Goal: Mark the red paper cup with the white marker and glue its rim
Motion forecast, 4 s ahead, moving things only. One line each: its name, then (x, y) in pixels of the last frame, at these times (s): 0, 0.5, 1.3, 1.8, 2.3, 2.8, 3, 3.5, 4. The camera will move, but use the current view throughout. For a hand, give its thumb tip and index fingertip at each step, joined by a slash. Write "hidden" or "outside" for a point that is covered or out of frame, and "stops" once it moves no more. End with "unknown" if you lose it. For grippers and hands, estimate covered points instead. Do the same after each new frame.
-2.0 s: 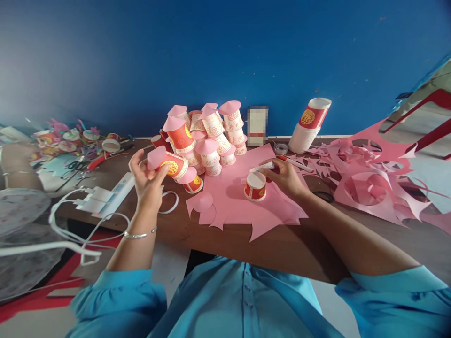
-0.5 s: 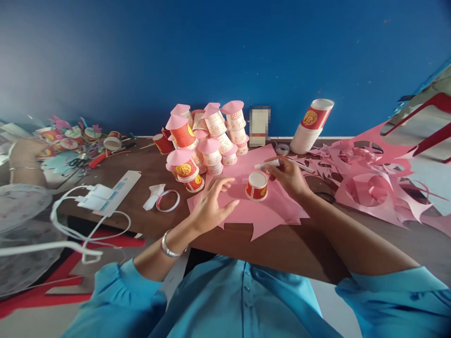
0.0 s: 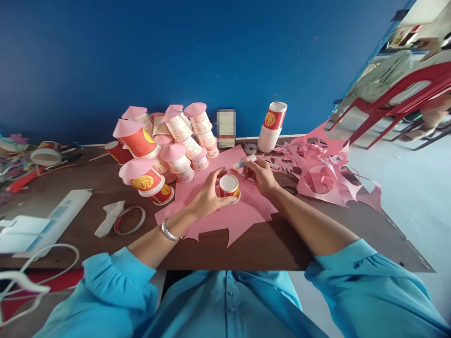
short red paper cup: (229, 189) (225, 188) (209, 204) stops
white glue stick: (245, 161) (247, 161) (223, 180) stops
left hand: (233, 198)/(224, 169) (232, 195)/(227, 180) (220, 186)/(218, 182) (219, 185)/(216, 180) stops
right hand: (242, 156)/(245, 166) (244, 153)/(246, 162) (223, 186)/(222, 174) (231, 183)/(226, 178) (228, 182)/(230, 182) (228, 176)/(230, 182) (227, 178)/(225, 176) (226, 177)/(224, 179) (226, 174)/(231, 187)

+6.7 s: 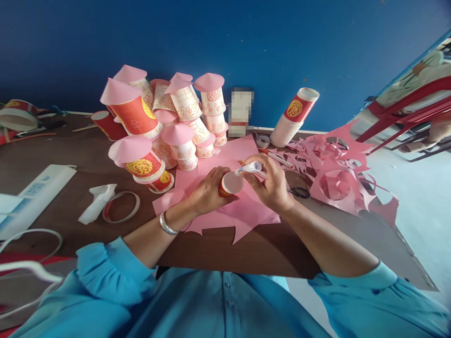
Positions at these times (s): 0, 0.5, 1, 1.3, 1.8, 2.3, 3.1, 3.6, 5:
left hand: (237, 197)/(231, 174) (238, 198)/(230, 173) (237, 196)/(230, 171) (236, 194)/(228, 171) (234, 194)/(227, 171) (235, 192)/(227, 170) (236, 192)/(228, 169) (230, 189)/(232, 171) (233, 188)/(226, 169)
right hand: (239, 170)/(244, 170) (244, 164)/(250, 165) (242, 169)/(248, 169) (245, 165)/(252, 167) stops

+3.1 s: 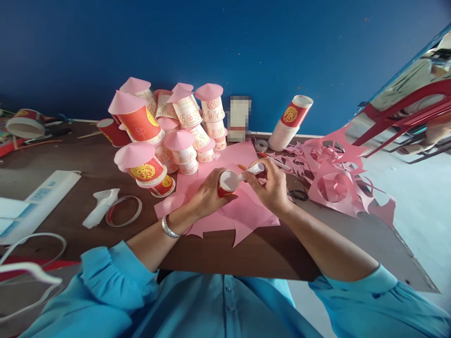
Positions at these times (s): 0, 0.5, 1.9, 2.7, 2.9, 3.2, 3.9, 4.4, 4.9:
left hand: (236, 195)/(227, 172) (230, 192)/(232, 175) (233, 192)/(226, 172) (226, 190)/(229, 171) (228, 188)/(227, 170) (230, 189)/(227, 173) (229, 189)/(226, 172) (230, 189)/(224, 170) (225, 189)/(225, 167)

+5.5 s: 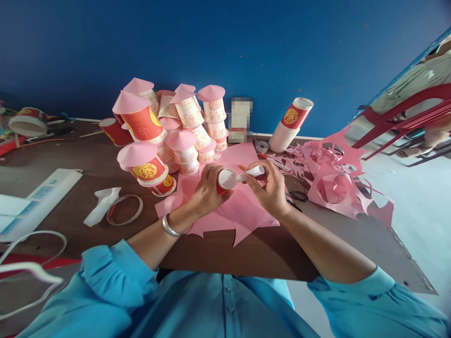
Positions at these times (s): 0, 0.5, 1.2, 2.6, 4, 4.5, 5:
white glue stick: (252, 173) (252, 173) (250, 175) (249, 176) (243, 182) (240, 187) (238, 190)
left hand: (229, 188)/(225, 171) (230, 189)/(224, 170) (226, 187)/(223, 170) (226, 185)/(222, 173) (225, 184)/(222, 170) (223, 184)/(222, 166) (220, 183)/(223, 168)
right hand: (241, 172)/(248, 172) (241, 173)/(248, 173) (240, 174)/(247, 174) (239, 176)/(246, 176) (236, 183)/(239, 182) (233, 189)/(234, 186) (230, 193)/(230, 188)

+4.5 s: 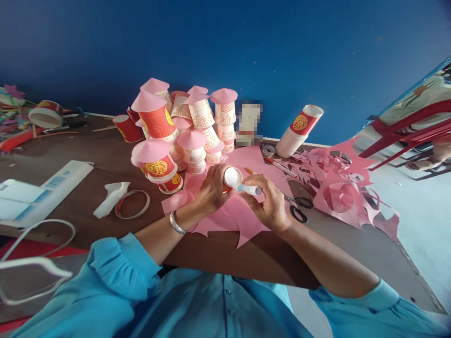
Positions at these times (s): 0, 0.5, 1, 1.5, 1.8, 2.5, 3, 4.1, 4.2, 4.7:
white glue stick: (248, 189) (246, 192) (244, 193) (243, 196) (244, 193) (237, 199) (245, 190) (246, 190) (249, 180) (255, 170)
left hand: (228, 185)/(229, 167) (226, 184)/(231, 169) (227, 185)/(231, 169) (226, 185)/(233, 170) (226, 185)/(233, 170) (227, 184)/(234, 172) (226, 183)/(234, 172) (243, 194)/(236, 176) (244, 193)/(234, 174) (242, 197)/(234, 169)
right hand: (241, 191)/(242, 187) (238, 194)/(238, 189) (236, 196)/(235, 192) (233, 198)/(233, 193) (234, 196)/(234, 191) (230, 198)/(229, 194) (236, 191)/(235, 187) (239, 194)/(242, 188) (248, 183)/(250, 177) (256, 170)/(257, 166)

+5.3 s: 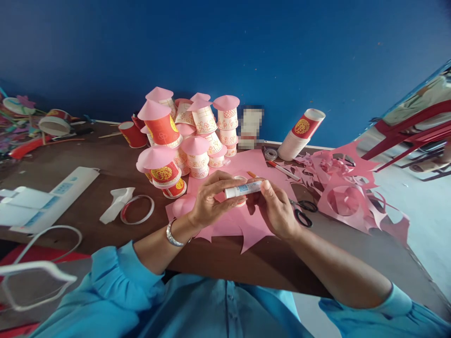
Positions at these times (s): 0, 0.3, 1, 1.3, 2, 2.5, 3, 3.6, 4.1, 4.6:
white glue stick: (244, 189) (240, 188) (237, 183) (240, 182) (232, 212) (227, 237) (254, 209) (279, 174) (270, 155) (249, 166)
left hand: (246, 197)/(248, 183) (244, 194)/(245, 183) (241, 189)/(236, 183) (244, 187)/(236, 185) (234, 215)/(225, 216) (228, 244)/(224, 228) (187, 221)/(193, 215) (214, 178)/(221, 173) unknown
right hand: (260, 181)/(241, 191) (257, 182)/(240, 179) (253, 188)/(245, 179) (252, 189)/(243, 180) (242, 217)/(241, 207) (235, 242)/(235, 235) (263, 213)/(254, 207) (289, 173)/(282, 173) (264, 165)/(265, 160) (244, 166)/(248, 165)

